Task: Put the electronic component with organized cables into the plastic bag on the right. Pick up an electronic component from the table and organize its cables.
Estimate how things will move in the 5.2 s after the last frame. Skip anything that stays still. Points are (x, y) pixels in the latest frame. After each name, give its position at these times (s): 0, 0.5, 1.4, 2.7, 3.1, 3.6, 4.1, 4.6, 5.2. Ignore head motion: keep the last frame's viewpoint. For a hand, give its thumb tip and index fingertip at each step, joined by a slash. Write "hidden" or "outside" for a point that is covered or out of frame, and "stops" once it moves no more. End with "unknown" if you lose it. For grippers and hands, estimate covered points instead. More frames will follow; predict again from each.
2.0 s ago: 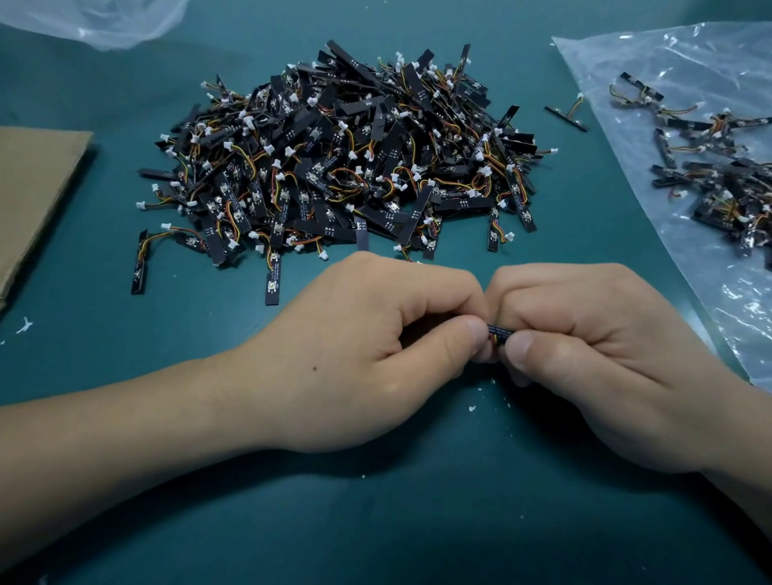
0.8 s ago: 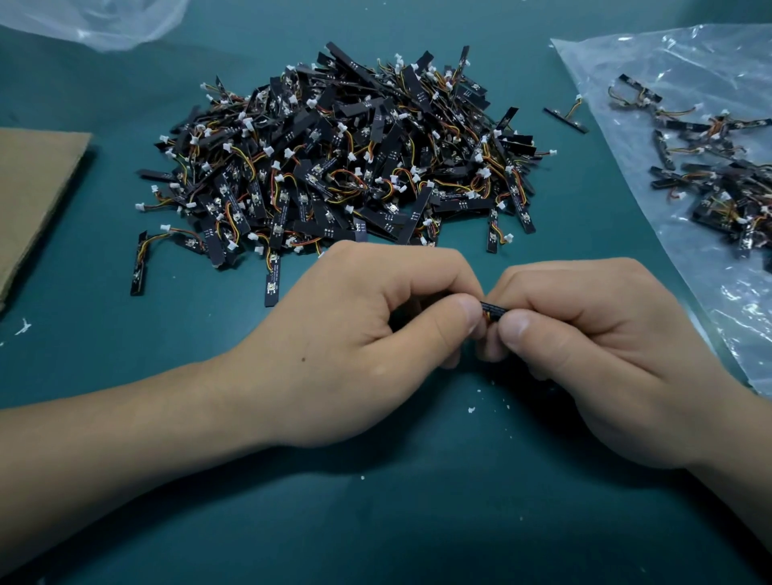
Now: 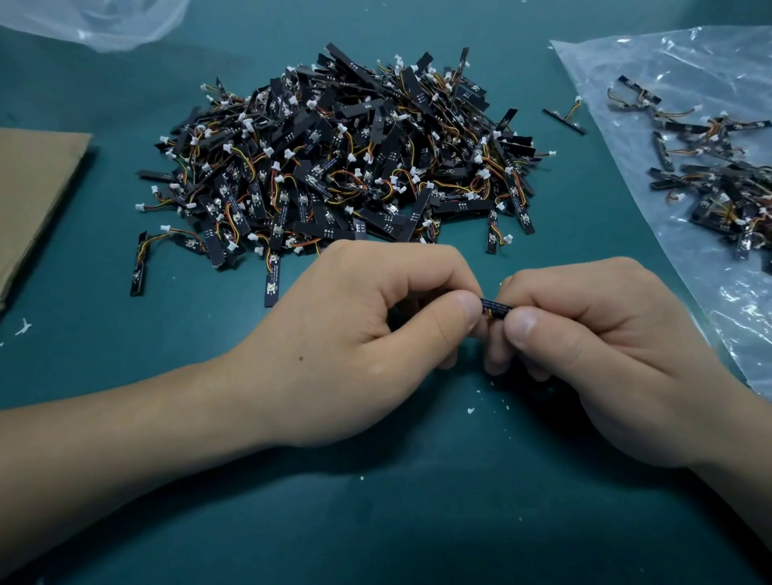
black circuit strip with wires: (495, 309) (493, 309) (633, 113) stops
black circuit strip with wires: (521, 212) (521, 212) (517, 200) (474, 255) (484, 238) (463, 269) (476, 291) (486, 303) (495, 307)
left hand: (466, 297)/(475, 336) (466, 298)/(473, 337) (478, 271)/(468, 330) (448, 240)/(454, 248) (455, 287)/(466, 280) (428, 238)/(425, 231) (465, 253)/(465, 271) (484, 272)/(470, 328) (466, 307)/(465, 337)
right hand: (507, 306)/(496, 361) (507, 309)/(505, 359) (487, 273)/(489, 227) (490, 292)/(472, 315) (502, 259)/(480, 292) unknown

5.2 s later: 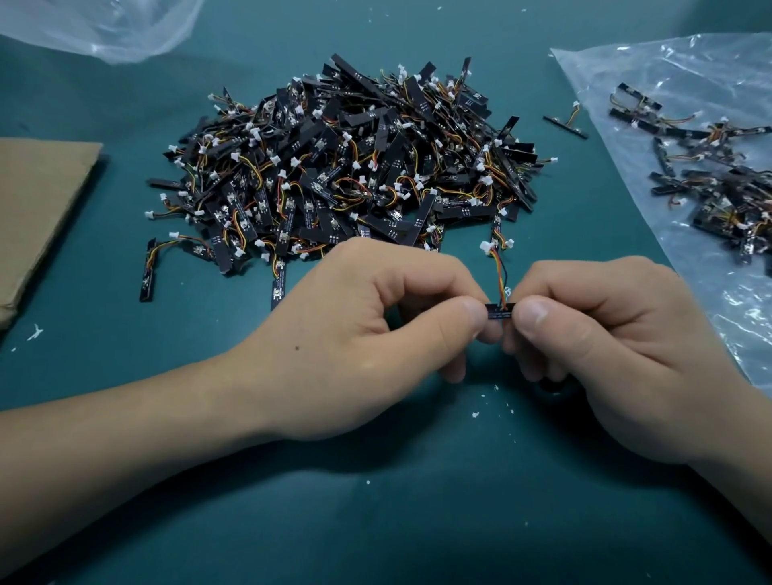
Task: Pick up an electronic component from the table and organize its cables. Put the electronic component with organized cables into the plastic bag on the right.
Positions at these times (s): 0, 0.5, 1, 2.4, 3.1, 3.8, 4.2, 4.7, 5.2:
black circuit strip with wires: (499, 311) (499, 314) (499, 316) (492, 320) (495, 329) (498, 338) (652, 140) hidden hidden
left hand: (471, 312)/(469, 342) (472, 308)/(494, 338) (470, 310)/(486, 347) (463, 310)/(472, 355) (467, 317)/(472, 363) (471, 318)/(472, 365) (456, 282)/(441, 284) (471, 305)/(457, 307) (469, 306)/(455, 308)
right hand: (519, 296)/(517, 352) (517, 298)/(518, 356) (519, 299)/(520, 359) (513, 310)/(519, 367) (516, 317)/(523, 375) (516, 326)/(572, 378) (627, 184)/(560, 218) (477, 293)/(460, 256) (495, 270)/(485, 262)

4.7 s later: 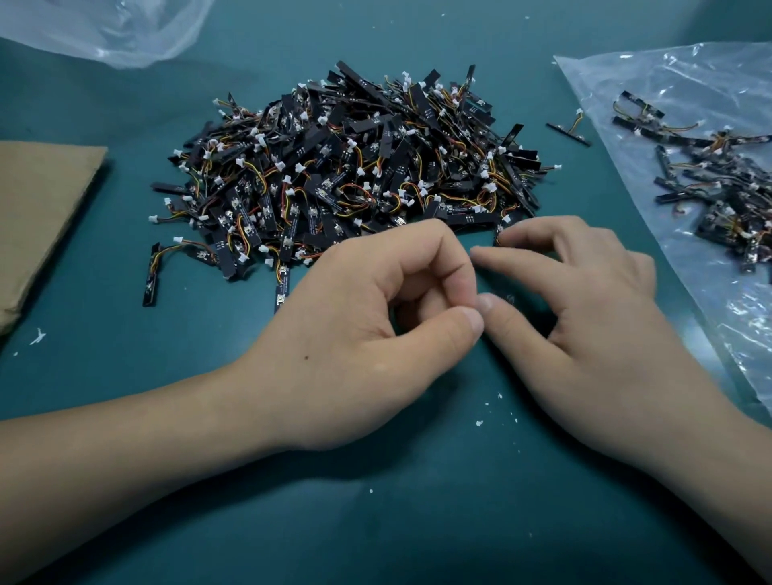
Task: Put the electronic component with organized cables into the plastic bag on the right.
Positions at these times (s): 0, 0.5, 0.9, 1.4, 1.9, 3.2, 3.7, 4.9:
black circuit strip with wires: (499, 236) (501, 252) (513, 277) (500, 300) (501, 335) (499, 318) (502, 323) (458, 326)
left hand: (475, 312)/(461, 314) (473, 314)/(459, 315) (449, 284)/(465, 218) (491, 287)/(488, 286) (483, 304)/(487, 327) (481, 307)/(476, 335) (479, 309)/(474, 341) (443, 318)/(424, 345)
right hand: (481, 300)/(463, 262) (499, 276)/(488, 269) (513, 271)/(506, 273) (517, 298)/(506, 287) (498, 308)/(512, 287) (514, 308)/(507, 368) (518, 320)/(515, 372) (471, 321)/(481, 370)

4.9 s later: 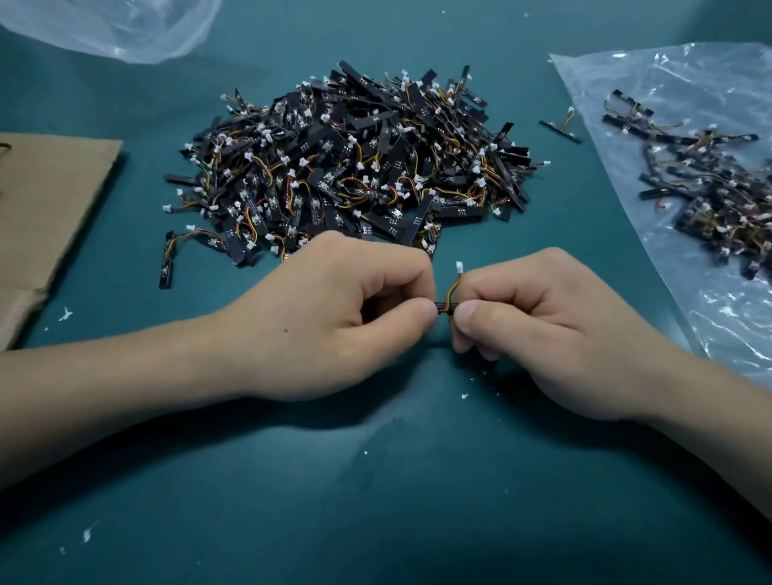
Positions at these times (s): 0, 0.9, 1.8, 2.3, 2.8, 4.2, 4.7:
black circuit strip with wires: (444, 308) (441, 302) (442, 317) (444, 327) stops
left hand: (433, 302)/(415, 326) (427, 295)/(419, 332) (431, 315)/(407, 349) (434, 321)/(411, 354) (447, 319)/(412, 353) (441, 327)/(419, 354) (436, 326)/(418, 356)

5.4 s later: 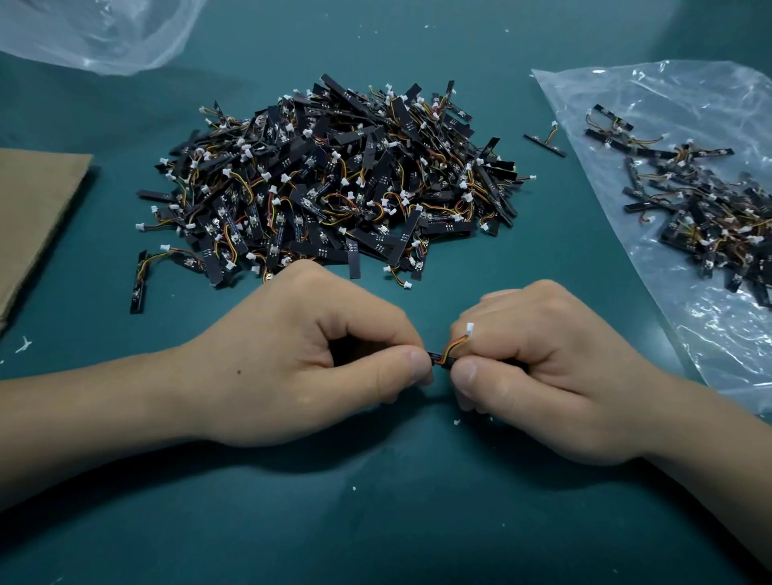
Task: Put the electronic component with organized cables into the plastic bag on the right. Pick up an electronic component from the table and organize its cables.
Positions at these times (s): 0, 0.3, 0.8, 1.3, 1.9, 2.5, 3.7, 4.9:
black circuit strip with wires: (440, 359) (441, 360) (688, 95) hidden hidden hidden hidden hidden
black circuit strip with wires: hidden hidden hidden hidden (473, 243) (427, 351) stops
left hand: (427, 360)/(408, 386) (427, 349)/(412, 383) (424, 352)/(451, 329) (450, 369)/(456, 382) (414, 341)/(435, 350) (421, 328)/(409, 360) (409, 350)/(400, 378) (414, 350)/(405, 372)
right hand: (450, 344)/(478, 383) (451, 351)/(503, 385) (563, 196)/(558, 151) (421, 318)/(412, 261) (471, 263)/(473, 217) (415, 358)/(446, 353) (438, 354)/(460, 386) (433, 347)/(448, 384)

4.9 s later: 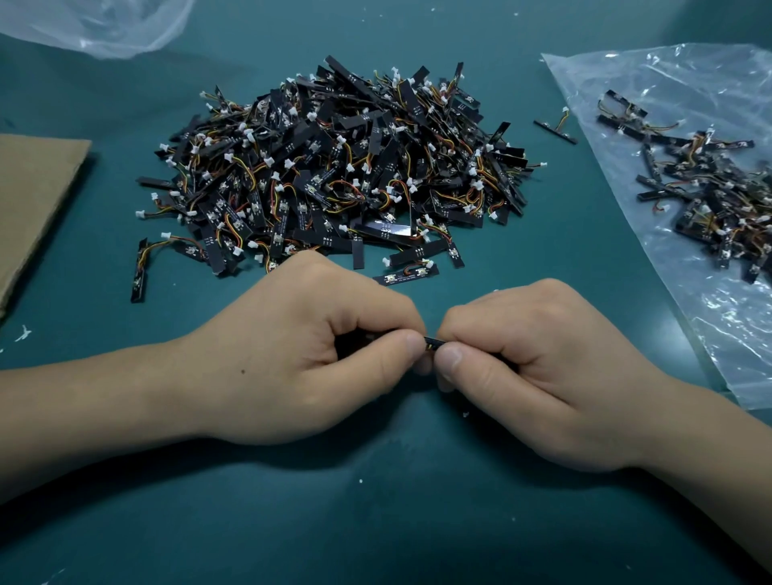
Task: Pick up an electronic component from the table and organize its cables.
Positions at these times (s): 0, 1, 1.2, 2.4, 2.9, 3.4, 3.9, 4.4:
black circuit strip with wires: (433, 344) (433, 336) (438, 335) (426, 343) (425, 341) (423, 342) (423, 338) (430, 318)
left hand: (423, 341)/(412, 365) (428, 344)/(427, 354) (429, 344)/(426, 358) (421, 346)/(411, 355) (423, 343)/(412, 354) (423, 341)/(414, 348) (442, 335)/(433, 333) (427, 326)/(423, 326)
right hand: (442, 338)/(456, 377) (453, 341)/(462, 374) (461, 344)/(466, 377) (448, 346)/(481, 372) (445, 343)/(482, 369) (444, 341)/(479, 366) (448, 339)/(486, 362) (439, 327)/(468, 362)

